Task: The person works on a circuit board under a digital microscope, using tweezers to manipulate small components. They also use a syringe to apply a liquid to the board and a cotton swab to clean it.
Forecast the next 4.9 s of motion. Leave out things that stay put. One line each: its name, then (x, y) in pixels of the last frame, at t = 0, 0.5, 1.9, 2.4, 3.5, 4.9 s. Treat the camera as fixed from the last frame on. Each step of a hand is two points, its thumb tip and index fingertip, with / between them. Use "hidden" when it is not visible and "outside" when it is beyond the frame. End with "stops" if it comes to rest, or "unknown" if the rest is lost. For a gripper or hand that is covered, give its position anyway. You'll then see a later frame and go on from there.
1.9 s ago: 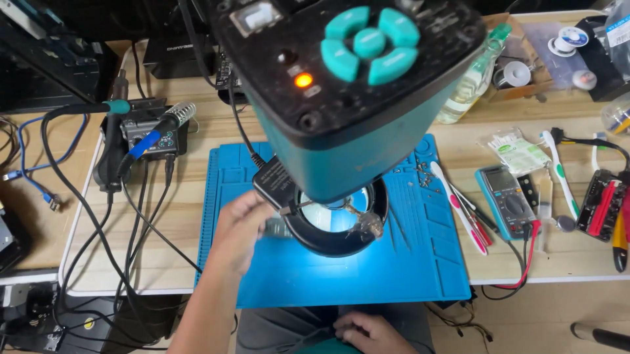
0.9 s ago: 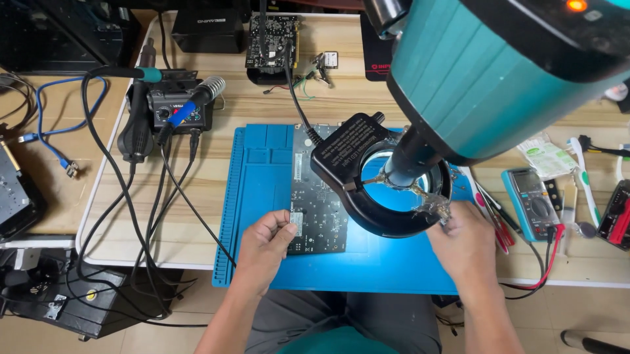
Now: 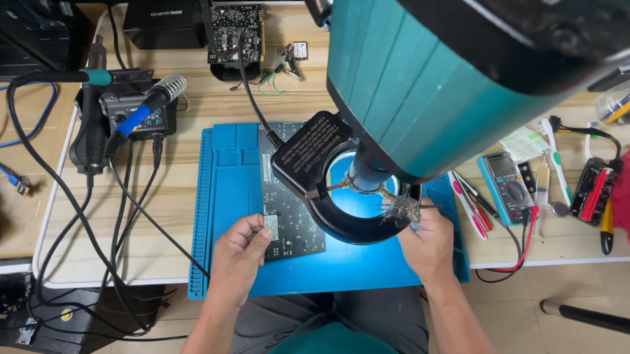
black graphics card circuit board: (290, 195) (291, 194) (291, 195) (291, 194) (304, 220) (292, 214)
black tweezers: (417, 216) (418, 216) hidden hidden (427, 184) (425, 185)
left hand: (267, 230)/(271, 225) (268, 229)/(271, 225) (269, 229)/(272, 223) (268, 228)/(271, 222) (259, 230)/(271, 225) (249, 204)/(260, 198)
right hand: (396, 212)/(394, 203) (396, 213)/(391, 202) (393, 196)/(385, 184) (391, 198)/(384, 186) (398, 200)/(397, 189) (401, 201)/(396, 191)

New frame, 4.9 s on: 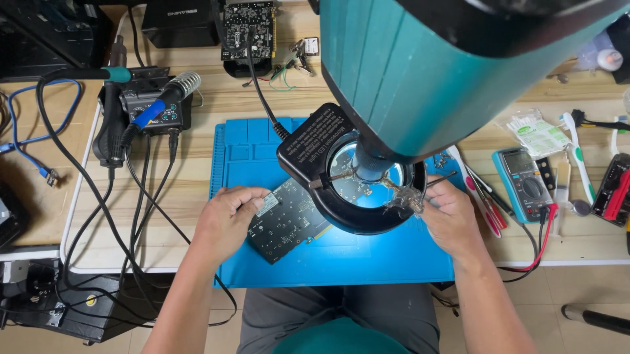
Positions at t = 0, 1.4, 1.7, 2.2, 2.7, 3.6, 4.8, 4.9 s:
black graphics card circuit board: (300, 208) (326, 210) (334, 206) (334, 200) (379, 203) stops
left hand: (259, 198)/(270, 192) (325, 247)/(318, 171) (327, 240)/(316, 162) (328, 237)/(324, 158) (322, 289)/(318, 273) (377, 176)/(336, 168) (386, 183)/(347, 177) (388, 183)/(348, 177)
right hand: (410, 198)/(406, 188) (422, 190)/(420, 183) (418, 188)/(414, 181) (417, 188)/(410, 184) (415, 189)/(409, 185) (413, 193)/(406, 189) stops

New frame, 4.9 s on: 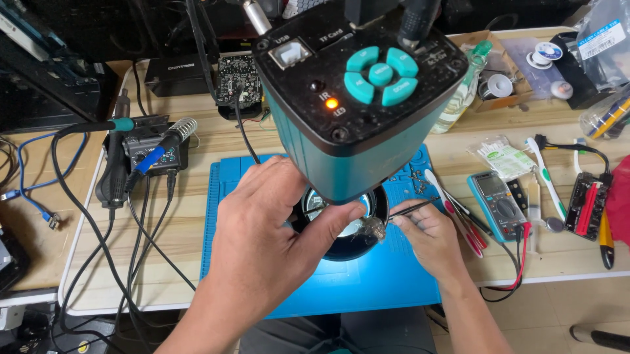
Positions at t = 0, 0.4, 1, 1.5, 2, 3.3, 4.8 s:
black tweezers: (411, 208) (409, 210) (409, 209) (410, 209) (410, 211) (408, 210) (425, 217)
left hand: (358, 208)/(324, 204) (358, 209)/(313, 209) (355, 207)/(323, 207) (355, 206)/(325, 209) (359, 213)/(325, 209) (364, 192)/(310, 120) (293, 267)/(285, 248)
right hand: (397, 217)/(391, 211) (396, 217)/(391, 212) (396, 217)/(391, 213) (396, 219)/(392, 212) (396, 218)/(391, 212) (397, 216)/(390, 212) (408, 229)/(405, 216)

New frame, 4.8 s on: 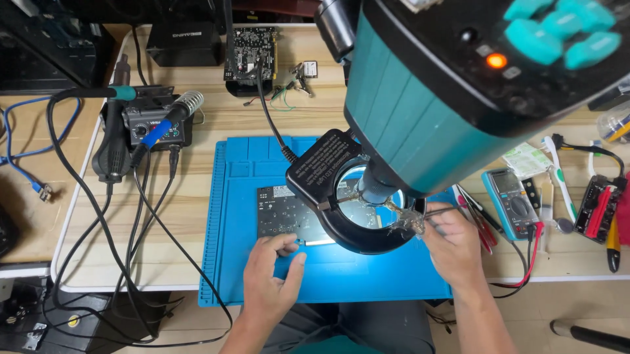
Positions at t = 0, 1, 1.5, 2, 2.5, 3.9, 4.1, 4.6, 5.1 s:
black tweezers: (438, 211) (384, 225) hidden hidden hidden hidden hidden hidden hidden
left hand: (302, 256)/(294, 236) (311, 253)/(303, 237) (314, 253)/(304, 237) (314, 253)/(303, 238) (313, 252)/(307, 237) (320, 256)/(324, 256) (322, 258)/(325, 256) (321, 257)/(323, 254) (320, 244)/(335, 237)
right hand: (420, 223)/(417, 209) (376, 237)/(383, 241) (378, 232)/(379, 241) (378, 233)/(378, 238) (376, 232)/(385, 244) (371, 236)/(368, 221) stops

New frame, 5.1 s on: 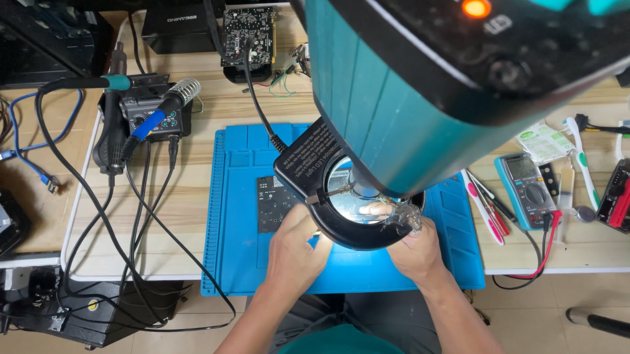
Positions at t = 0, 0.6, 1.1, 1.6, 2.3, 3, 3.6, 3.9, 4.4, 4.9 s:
black tweezers: hidden hidden (360, 266) (353, 283) (344, 317) (346, 339) (359, 329) (361, 327) (320, 287) (287, 286)
left hand: (320, 232)/(335, 225) (320, 225)/(329, 235) (346, 258)/(367, 261) (343, 272)/(349, 276) (352, 319)/(357, 303) outside/(352, 325) (352, 347)/(362, 318) (359, 335)/(371, 321) (329, 289)/(337, 259) (310, 277)/(314, 285)
right hand: (375, 224)/(373, 209) (372, 213)/(380, 229) (368, 271)/(373, 263) (356, 290)/(355, 270) (388, 285)/(384, 303) (361, 329)/(367, 349) (378, 320)/(367, 306) (422, 294)/(424, 314) (432, 299)/(417, 297) (523, 235)/(532, 228)

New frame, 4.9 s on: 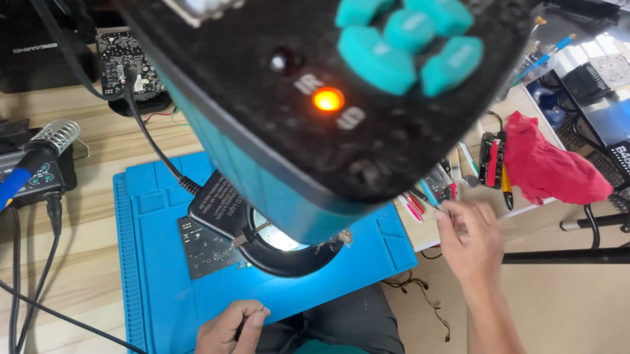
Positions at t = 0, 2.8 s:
right hand: (438, 214)/(444, 207) (505, 189)/(507, 181)

